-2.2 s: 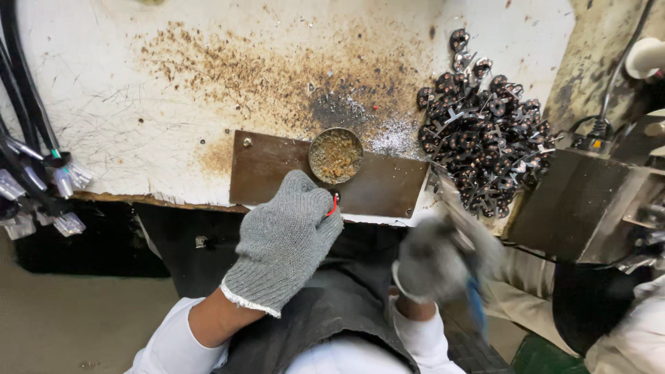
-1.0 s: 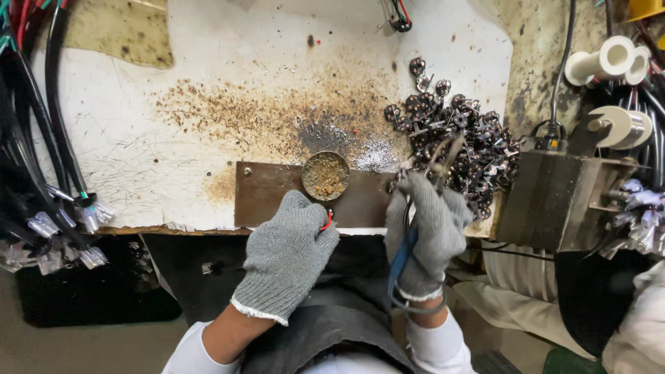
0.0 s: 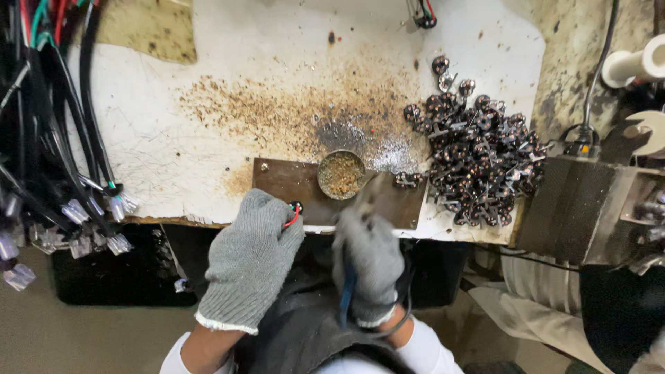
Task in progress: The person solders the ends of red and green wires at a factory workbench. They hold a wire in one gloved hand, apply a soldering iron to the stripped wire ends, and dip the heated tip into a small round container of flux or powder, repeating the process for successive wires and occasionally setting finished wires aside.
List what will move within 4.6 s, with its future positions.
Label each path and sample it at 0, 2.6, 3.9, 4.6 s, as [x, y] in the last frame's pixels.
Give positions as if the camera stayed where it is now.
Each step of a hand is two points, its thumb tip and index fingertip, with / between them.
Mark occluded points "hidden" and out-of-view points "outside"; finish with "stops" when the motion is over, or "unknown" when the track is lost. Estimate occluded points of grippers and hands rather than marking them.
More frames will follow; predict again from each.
blue-handled soldering iron: [353, 255] [378, 226] [442, 280] [404, 244]
black cable with red and green wires: hidden hidden [309, 247] [349, 242]
right hand: [358, 210]/[359, 199] [366, 206]/[375, 199] [419, 235]/[437, 218] [359, 249]/[390, 210]

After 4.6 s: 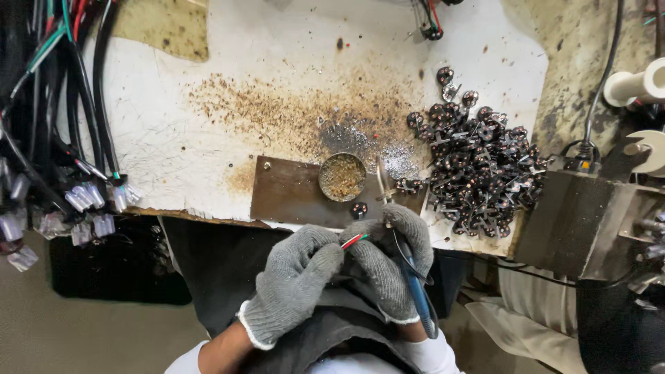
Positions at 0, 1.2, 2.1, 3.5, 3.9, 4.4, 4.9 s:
blue-handled soldering iron: [402, 249] [403, 240] [359, 245] [400, 284] [405, 286] [385, 284] [397, 280]
black cable with red and green wires: [347, 244] [315, 213] [315, 233] [320, 248] stops
small round black connector: [359, 211] [358, 213] [347, 216] [334, 219] stops
left hand: [336, 254]/[338, 251] [332, 210]/[315, 205] [327, 227]/[321, 216] [335, 242]/[325, 234] stops
right hand: [356, 252]/[389, 215] [376, 221]/[396, 206] [343, 232]/[356, 211] [375, 279]/[376, 257] [380, 278]/[386, 264] [359, 292]/[370, 259] [365, 279]/[373, 254]

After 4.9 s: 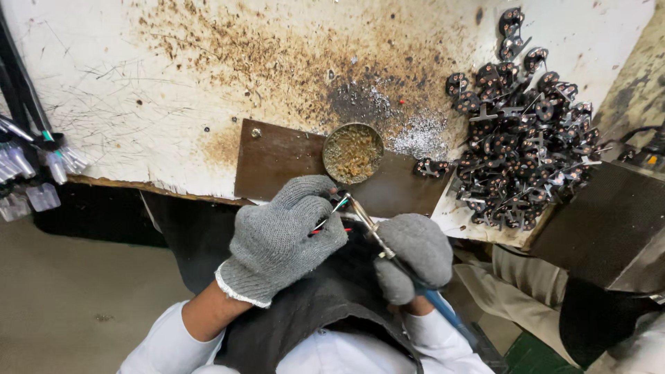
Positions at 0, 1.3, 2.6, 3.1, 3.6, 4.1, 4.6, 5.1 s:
blue-handled soldering iron: [403, 268] [439, 242] [418, 252] [420, 229] [374, 235] [382, 229] [374, 234] [414, 256]
black cable with red and green wires: [320, 225] [320, 224] [356, 245] [308, 179] [316, 221] [321, 206] [316, 210] [330, 209]
small round black connector: [340, 194] [340, 198] [358, 228] [355, 217] [353, 207] [341, 189] [336, 190] [341, 198]
left hand: [337, 221]/[326, 211] [338, 217]/[329, 210] [353, 268]/[351, 252] [332, 181]/[318, 181] [333, 217]/[330, 209] [331, 209]/[325, 197] [332, 208]/[324, 200] [339, 217]/[326, 210]
right hand: [367, 263]/[379, 234] [433, 220]/[443, 215] [363, 254]/[412, 221] [384, 204]/[419, 196] [345, 213]/[358, 202] [353, 198]/[368, 192] [345, 204]/[354, 197] [386, 241]/[400, 220]

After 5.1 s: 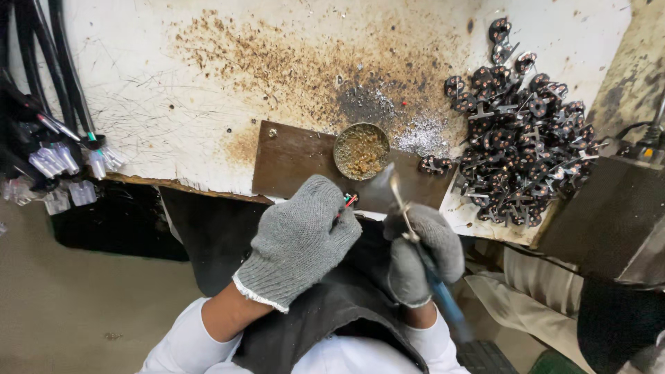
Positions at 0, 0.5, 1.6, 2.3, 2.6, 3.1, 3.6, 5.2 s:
blue-handled soldering iron: [422, 253] [409, 272] [406, 272] [408, 271] [460, 239] [449, 240] [361, 247] [406, 228]
black cable with red and green wires: [341, 210] [347, 210] [346, 212] [348, 209] [342, 212] [348, 208] [291, 200] hidden
small round black connector: [351, 198] [352, 200] [352, 204] [351, 203] [352, 201] [356, 198] [305, 185] hidden
left hand: [349, 217]/[337, 211] [357, 220]/[338, 212] [353, 218]/[338, 214] [356, 220]/[340, 212] [352, 213]/[338, 209] [356, 206]/[343, 204] [306, 195]/[287, 196] unknown
right hand: [395, 240]/[407, 219] [386, 267]/[391, 245] [377, 280]/[385, 244] [376, 273]/[384, 244] [437, 248]/[423, 226] [456, 205]/[475, 186] [373, 211]/[379, 196] [383, 190]/[412, 166]

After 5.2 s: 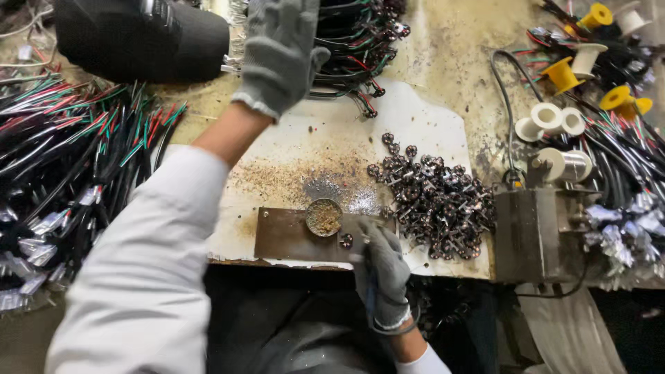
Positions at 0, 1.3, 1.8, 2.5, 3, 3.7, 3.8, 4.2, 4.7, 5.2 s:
blue-handled soldering iron: [371, 275] [478, 278] [417, 276] [396, 288] [399, 291] [395, 292] [413, 264] [382, 266] [381, 280] [399, 310]
black cable with red and green wires: hidden [335, 305] [342, 287] [344, 290] [349, 319] [339, 302] [331, 288] [306, 251] [309, 277] [322, 274]
small round black connector: [346, 241] [346, 241] [346, 241] [346, 241] [346, 241] [346, 241] [346, 241] [336, 232] [313, 235] [317, 238]
left hand: [322, 66]/[298, 11] [324, 309]/[329, 307] [338, 294]/[336, 289] [337, 297]/[338, 292] [343, 308]/[344, 309] [336, 298]/[329, 302] [330, 285]/[323, 291] [318, 250]/[306, 257] [320, 273]/[314, 271] [325, 281]/[316, 279]
right hand: [348, 251]/[361, 227] [423, 267]/[415, 261] [383, 284]/[392, 268] [360, 294]/[382, 262] [359, 311]/[382, 274] [364, 288]/[388, 257] [376, 271]/[401, 245] [358, 255]/[367, 242] [363, 273]/[372, 259] [377, 307]/[379, 294]

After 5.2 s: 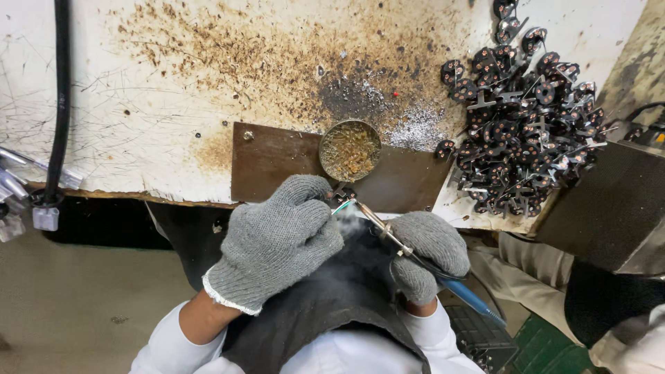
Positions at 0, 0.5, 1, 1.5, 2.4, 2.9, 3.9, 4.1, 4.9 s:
blue-handled soldering iron: [422, 262] [422, 260] [424, 259] [425, 258] [426, 256] [417, 263] [431, 258] [434, 252] [435, 263]
black cable with red and green wires: [332, 213] [336, 208] [335, 208] [336, 208] [337, 207] [337, 207] [338, 207] [339, 206] [340, 235]
small round black connector: [344, 195] [347, 194] [345, 197] [345, 196] [345, 196] [344, 194] [342, 196] [344, 195] [351, 213]
left hand: [335, 224]/[323, 220] [336, 217]/[329, 208] [336, 221]/[327, 212] [338, 221]/[326, 214] [337, 217]/[327, 215] [340, 219]/[328, 216] [341, 223]/[328, 220] [342, 224]/[328, 220] [343, 256]/[342, 237]
right hand: [395, 255]/[397, 231] [390, 252]/[392, 226] [398, 256]/[399, 227] [397, 251]/[398, 222] [395, 247]/[400, 222] [384, 265]/[392, 233] [404, 233]/[409, 219] [402, 232]/[414, 220] [388, 246]/[405, 241]

